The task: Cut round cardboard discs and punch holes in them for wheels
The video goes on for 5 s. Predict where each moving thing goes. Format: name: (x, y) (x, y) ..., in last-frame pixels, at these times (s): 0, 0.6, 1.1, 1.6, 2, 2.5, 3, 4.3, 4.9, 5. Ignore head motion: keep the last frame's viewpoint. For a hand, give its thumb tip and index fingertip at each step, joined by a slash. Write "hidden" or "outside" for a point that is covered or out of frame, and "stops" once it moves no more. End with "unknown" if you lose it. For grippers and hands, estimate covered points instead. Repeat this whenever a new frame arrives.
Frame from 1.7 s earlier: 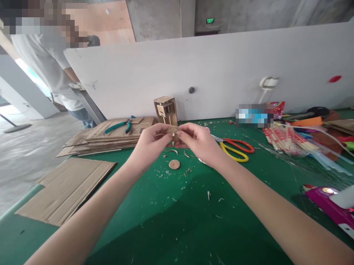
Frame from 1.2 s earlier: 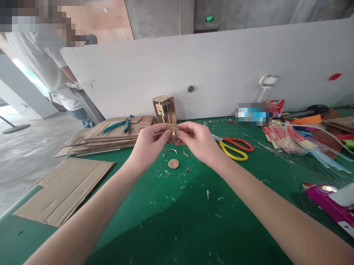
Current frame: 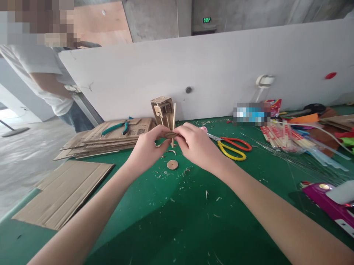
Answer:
round cardboard disc: (172, 135) (171, 137) (174, 135) (173, 137) (172, 139) (166, 149) (163, 138) (174, 134) (184, 128) (185, 128)
thin wooden stick: (174, 124) (168, 114) (176, 112) (175, 117) (173, 121) (163, 134) (152, 126) (181, 126) (174, 141) (169, 149)
left hand: (169, 140)/(173, 136) (166, 142)/(171, 139) (175, 147)/(176, 133) (176, 149)/(173, 138) (175, 149)/(174, 130) (169, 135)/(167, 142) (164, 130)/(161, 135) (176, 140)/(177, 147) (178, 143)/(177, 151) (177, 143)/(175, 152)
right hand: (178, 136)/(172, 138) (179, 138)/(172, 139) (180, 137)/(176, 138) (180, 140)/(174, 140) (178, 142)/(173, 142) (173, 151)/(168, 150) (171, 141)/(169, 133) (173, 135)/(170, 130) (186, 121)/(183, 127) (187, 121)/(183, 125)

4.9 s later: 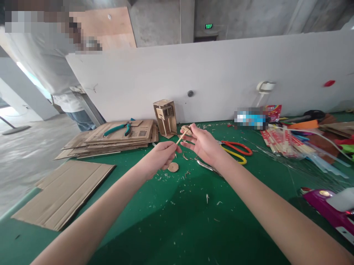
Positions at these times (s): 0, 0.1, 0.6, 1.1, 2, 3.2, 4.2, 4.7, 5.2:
round cardboard disc: (186, 131) (187, 131) (207, 125) (188, 140) (172, 142) (170, 143) (165, 134) stops
thin wooden stick: (177, 144) (172, 152) (170, 148) (158, 180) stops
scissors with red and yellow handles: (229, 149) (229, 149) (229, 149) (229, 149) (228, 149) (230, 153) (218, 154) (222, 153) (216, 155)
left hand: (180, 146)/(179, 154) (180, 146)/(178, 154) (174, 151)/(171, 160) (177, 157)/(178, 141) (171, 142)/(173, 134) (175, 144)/(172, 147) (162, 132)/(170, 129) (167, 133)/(176, 133) (169, 134)/(169, 134)
right hand: (189, 125)/(186, 130) (190, 125)/(185, 128) (207, 114)/(205, 123) (189, 126)/(183, 138) (218, 149)/(224, 144) (221, 144)/(227, 139) (182, 139)/(196, 141) stops

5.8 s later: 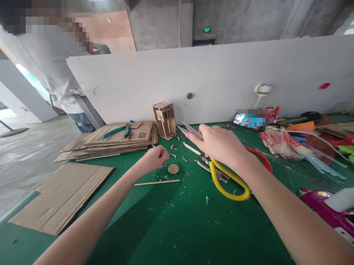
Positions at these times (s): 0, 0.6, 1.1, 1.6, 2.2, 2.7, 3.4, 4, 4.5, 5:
round cardboard disc: (173, 169) (173, 169) (173, 169) (174, 170) (175, 173) (179, 168) (188, 142) (184, 147) (181, 152) (179, 153)
thin wooden stick: (158, 183) (158, 183) (158, 183) (158, 183) (158, 183) (170, 180) (174, 147) (116, 180) hidden hidden
scissors with red and yellow handles: (221, 158) (222, 160) (233, 151) (243, 157) (250, 161) stops
left hand: (167, 154)/(166, 158) (170, 161)/(169, 164) (167, 168)/(166, 167) (173, 167)/(178, 168) (177, 166)/(176, 171) (169, 181)/(166, 178) (172, 150)/(171, 154) (174, 150)/(172, 155) (174, 155)/(173, 159) (178, 153)/(173, 159)
right hand: (189, 133)/(201, 141) (189, 134)/(202, 142) (201, 126)/(214, 137) unknown

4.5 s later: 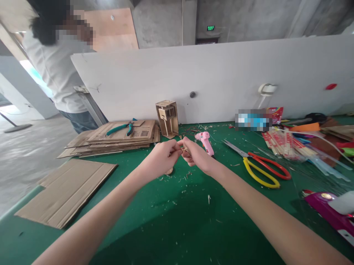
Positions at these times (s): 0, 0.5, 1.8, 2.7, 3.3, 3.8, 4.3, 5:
round cardboard disc: (169, 171) (169, 171) (169, 171) (169, 171) (169, 171) (169, 171) (171, 168) (174, 147)
round cardboard disc: (185, 151) (183, 152) (179, 136) (179, 139) (180, 146) (192, 138) (192, 174) (192, 174)
thin wooden stick: hidden hidden (177, 140) (178, 143) (148, 160) (122, 175) (168, 156) (168, 156)
pink hot glue gun: (205, 140) (205, 140) (205, 140) (205, 140) (205, 140) (205, 140) (205, 140) (213, 130)
left hand: (177, 153)/(177, 158) (181, 152)/(177, 157) (175, 141)/(174, 146) (176, 146)/(175, 151) (177, 150)/(176, 154) (170, 156)/(168, 160) (171, 175)/(170, 168) (175, 154)/(176, 144)
right hand: (182, 137)/(174, 148) (181, 141)/(173, 152) (182, 137)/(176, 136) (181, 143)/(180, 149) (183, 148)/(186, 153) (195, 138)/(199, 151) (195, 159)/(205, 163) (207, 138)/(205, 137)

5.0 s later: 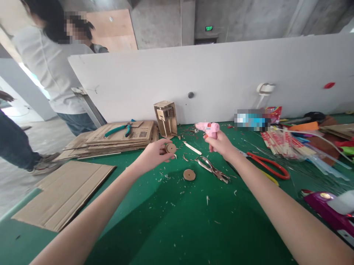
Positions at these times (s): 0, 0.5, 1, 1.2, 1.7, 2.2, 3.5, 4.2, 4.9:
round cardboard disc: (171, 148) (168, 144) stops
pink hot glue gun: (210, 130) (192, 138) (190, 140) (190, 140) (191, 140) (191, 141) (189, 145) stops
left hand: (173, 154)/(174, 145) (171, 152)/(169, 140) stops
right hand: (205, 139)/(203, 138) (187, 147)/(194, 152) (185, 149)/(197, 154) (186, 149)/(192, 154) (187, 148)/(185, 148) (186, 150)/(193, 154) (185, 154)/(197, 157) stops

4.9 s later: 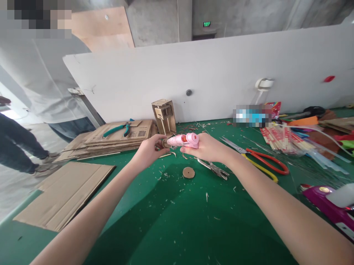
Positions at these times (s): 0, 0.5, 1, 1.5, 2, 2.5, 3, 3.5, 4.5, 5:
round cardboard disc: (165, 142) (165, 141) (165, 140) (167, 143) (166, 144) (165, 149) (166, 150) (165, 148) (170, 150) (163, 146)
round cardboard disc: (189, 172) (189, 172) (189, 172) (189, 172) (189, 172) (189, 172) (189, 172) (189, 172) (179, 145) (182, 167)
pink hot glue gun: (185, 141) (186, 141) (188, 140) (190, 138) (192, 136) (208, 134) (209, 137) stops
left hand: (169, 150)/(167, 139) (168, 149)/(165, 138) (168, 148)/(164, 138) (169, 150)/(166, 139) (169, 151)/(166, 142) (168, 155)/(165, 148) (168, 156)/(167, 148) (168, 154)/(166, 146) (172, 158)/(172, 147) (167, 152)/(165, 143)
right hand: (181, 150)/(194, 155) (182, 151)/(195, 155) (184, 150)/(196, 154) (186, 147)/(192, 151) (188, 144)/(193, 148) (204, 136)/(209, 145) (203, 144)/(214, 154) (181, 163)/(189, 158) (179, 152)/(176, 144) (182, 172)/(182, 163)

